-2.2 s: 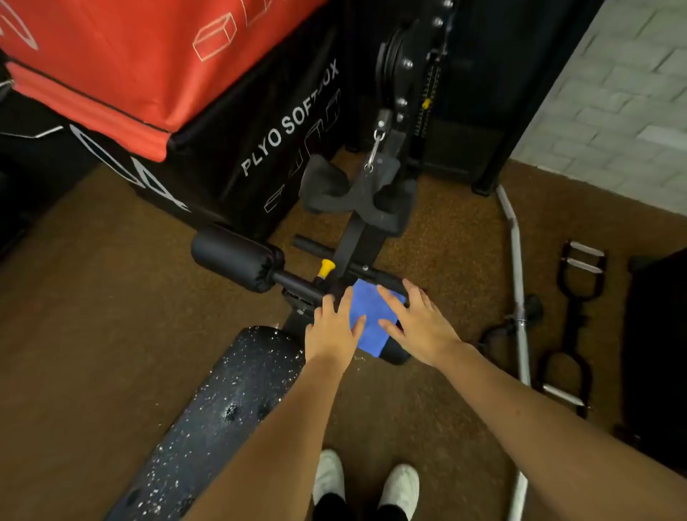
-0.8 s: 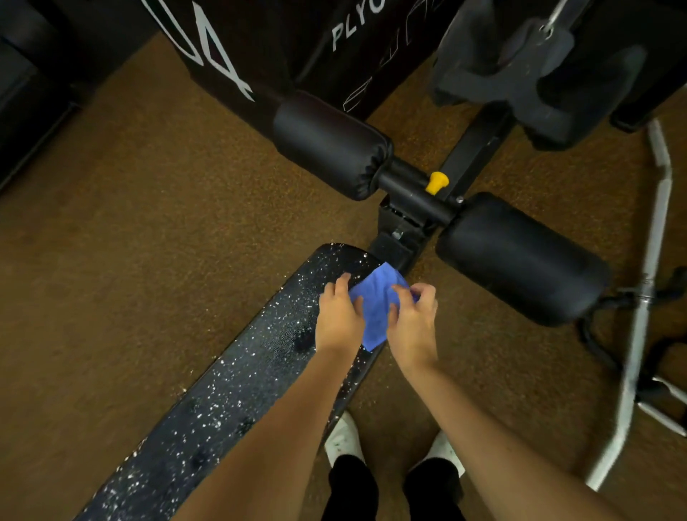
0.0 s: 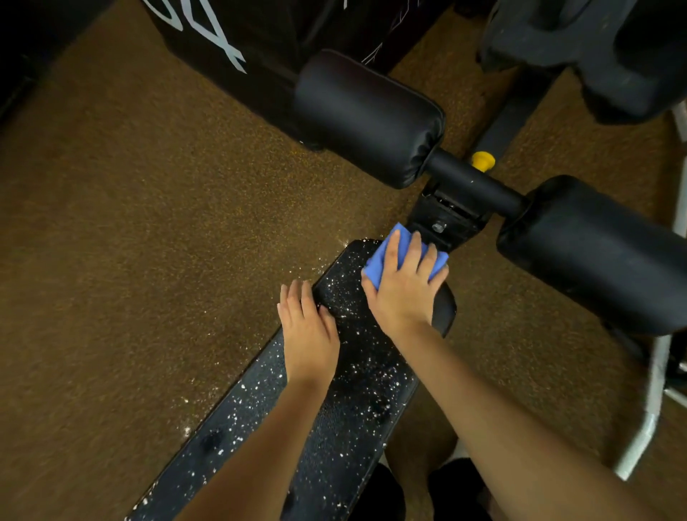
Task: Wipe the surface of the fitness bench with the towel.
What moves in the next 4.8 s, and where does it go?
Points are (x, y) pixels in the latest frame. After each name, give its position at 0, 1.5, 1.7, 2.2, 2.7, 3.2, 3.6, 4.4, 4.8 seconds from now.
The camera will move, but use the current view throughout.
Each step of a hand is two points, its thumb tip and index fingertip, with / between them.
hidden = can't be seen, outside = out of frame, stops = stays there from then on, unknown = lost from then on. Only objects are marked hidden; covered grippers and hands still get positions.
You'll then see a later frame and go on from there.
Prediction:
blue towel: (405, 261) (352, 252) (349, 259) (387, 263) (368, 268) (364, 272) (365, 276) (410, 294) (421, 275)
left hand: (318, 305)/(303, 282) (317, 312)/(298, 291) (314, 314)/(296, 289) (313, 314)/(294, 287) (315, 317)/(295, 288) (315, 321)/(296, 293) (320, 341)/(298, 308) (324, 347)/(301, 315) (331, 348)/(305, 314)
right hand: (365, 277)/(403, 239) (338, 246)/(353, 227) (345, 272)/(337, 243) (358, 297)/(365, 248) (367, 311)/(348, 257) (377, 316)/(349, 264) (374, 316)/(346, 267) (407, 338)/(393, 280) (411, 314)/(410, 255)

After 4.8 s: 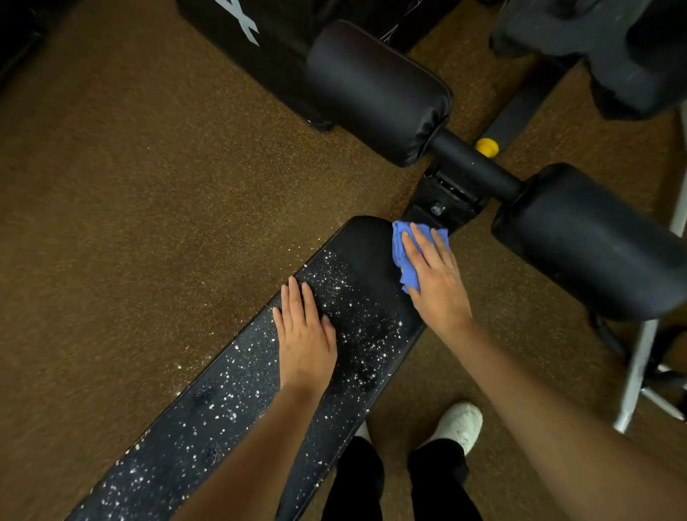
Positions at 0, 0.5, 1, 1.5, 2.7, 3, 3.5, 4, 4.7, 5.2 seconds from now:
blue towel: (416, 255) (422, 254) (400, 259) (369, 239) (364, 259) (360, 288) (392, 301) (409, 316) (426, 284) (422, 262)
left hand: (324, 315)/(301, 283) (323, 318)/(301, 287) (312, 316)/(291, 285) (305, 320)/(285, 295) (302, 323)/(280, 295) (300, 329)/(278, 302) (312, 331)/(287, 303) (324, 342)/(295, 313) (326, 351)/(299, 324) (335, 338)/(307, 313)
right hand: (404, 292)/(408, 234) (408, 290)/(415, 233) (385, 300)/(383, 242) (357, 274)/(351, 220) (377, 300)/(351, 250) (380, 326)/(345, 281) (407, 339)/(375, 294) (421, 349)/(390, 309) (424, 323)/(412, 267) (414, 293)/(410, 239)

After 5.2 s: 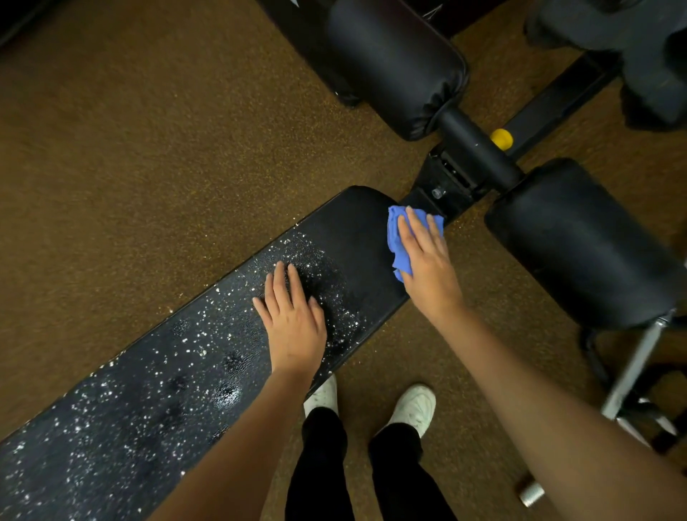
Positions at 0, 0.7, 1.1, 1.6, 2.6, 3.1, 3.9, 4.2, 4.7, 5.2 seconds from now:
blue towel: (411, 241) (345, 226) (344, 208) (360, 201) (324, 233) (319, 231) (285, 252) (307, 269) (313, 281) (316, 262)
left hand: (311, 296)/(290, 269) (299, 281)/(276, 256) (278, 285)/(256, 262) (279, 277)/(258, 255) (337, 235)/(315, 217) (336, 223)/(311, 208) (313, 233)/(282, 220) (332, 276)/(320, 246) (336, 290)/(327, 258) (339, 268)/(328, 243)
right hand: (399, 271)/(403, 216) (349, 262)/(327, 215) (343, 250)/(327, 196) (344, 235)/(345, 181) (380, 258)/(370, 221) (369, 261)/(374, 217) (368, 266)/(372, 219) (367, 267)/(370, 220) (376, 267)/(374, 227) (375, 265)/(376, 227)

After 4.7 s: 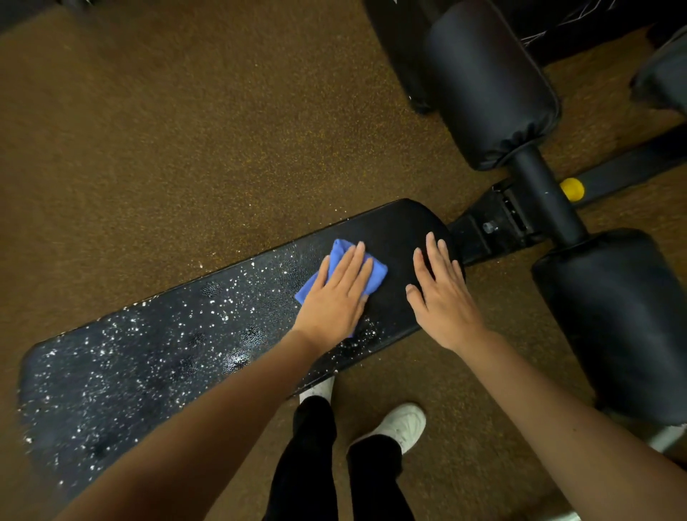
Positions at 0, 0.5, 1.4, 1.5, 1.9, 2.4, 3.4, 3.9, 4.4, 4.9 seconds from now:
blue towel: (342, 280) (351, 263) (344, 240) (355, 238) (354, 282) (367, 305) (344, 321) (357, 294) (331, 266) (320, 252)
left hand: (363, 295)/(362, 262) (371, 275)/(367, 247) (368, 237)/(365, 213) (378, 236)/(374, 212) (377, 285)/(372, 256) (394, 312)/(385, 282) (365, 318)/(349, 294) (380, 289)/(362, 261) (353, 259)/(340, 232) (342, 241)/(329, 217)
right hand: (407, 284)/(416, 244) (407, 282)/(418, 245) (404, 283)/(418, 245) (405, 284)/(418, 246) (411, 285)/(418, 247) (412, 283)/(418, 250) (406, 295)/(413, 256) (405, 298)/(412, 260) (399, 308)/(400, 269) (398, 308)/(398, 270)

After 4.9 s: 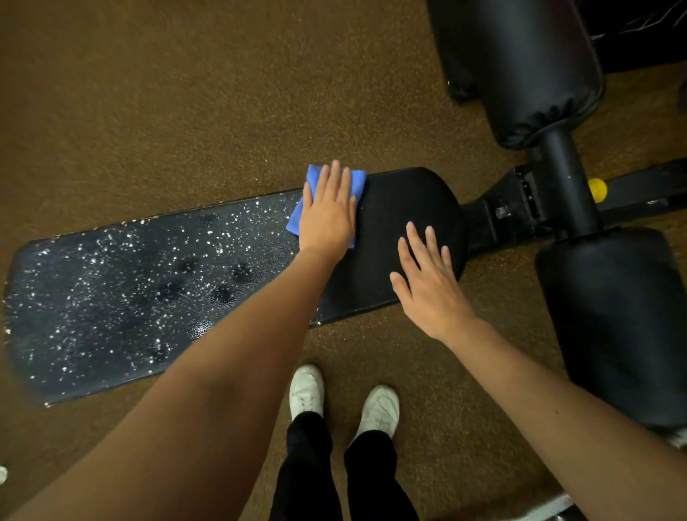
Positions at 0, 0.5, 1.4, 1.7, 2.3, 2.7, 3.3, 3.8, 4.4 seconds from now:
blue towel: (326, 204) (329, 211) (342, 244) (340, 241) (343, 300) (336, 244) (334, 227) (326, 226) (331, 223)
left hand: (351, 197)/(343, 170) (353, 207)/(353, 181) (363, 267)/(376, 239) (363, 261)/(373, 233) (362, 322)/(372, 290) (359, 249)/(360, 219) (362, 226)/(361, 195) (352, 224)/(349, 194) (357, 225)/(358, 194)
right hand: (393, 272)/(401, 235) (392, 272)/(400, 235) (385, 278)/(397, 242) (387, 273)/(398, 241) (385, 274)/(398, 244) (385, 277)/(399, 247) (383, 280)/(397, 248) stops

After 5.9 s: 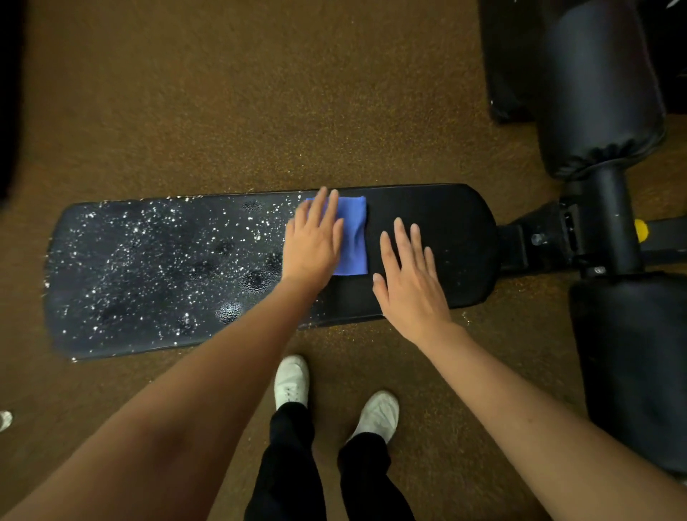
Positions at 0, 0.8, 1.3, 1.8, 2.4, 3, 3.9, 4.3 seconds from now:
blue towel: (337, 234) (356, 214) (325, 207) (315, 195) (344, 206) (313, 206) (349, 209) (353, 209)
left hand: (338, 219)/(329, 196) (279, 199)/(278, 174) (264, 209)/(268, 187) (261, 210)/(265, 188) stops
right hand: (375, 273)/(386, 229) (323, 220)/(332, 185) (295, 219)/(302, 194) (301, 206)/(306, 185) (314, 211)/(325, 189) (286, 213)/(290, 186) (320, 211)/(331, 191) (330, 208)/(343, 188)

